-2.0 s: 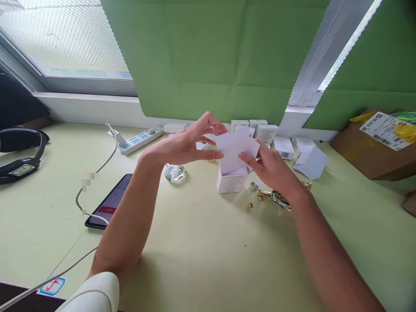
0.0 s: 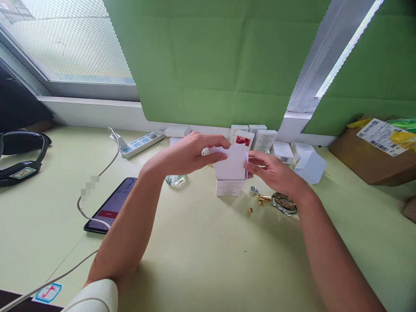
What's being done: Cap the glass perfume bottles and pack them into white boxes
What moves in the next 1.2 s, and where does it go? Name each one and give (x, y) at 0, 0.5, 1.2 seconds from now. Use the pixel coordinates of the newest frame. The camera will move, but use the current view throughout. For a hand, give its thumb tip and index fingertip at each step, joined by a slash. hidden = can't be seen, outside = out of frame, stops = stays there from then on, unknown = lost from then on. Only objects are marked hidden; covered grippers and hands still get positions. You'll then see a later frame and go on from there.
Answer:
white cardboard box: (231, 163) (230, 155) (227, 172)
left hand: (226, 155)/(228, 154) (216, 144)/(223, 140) (228, 151)/(230, 148)
right hand: (246, 166)/(236, 155) (242, 169)/(237, 155) (239, 173)/(231, 154)

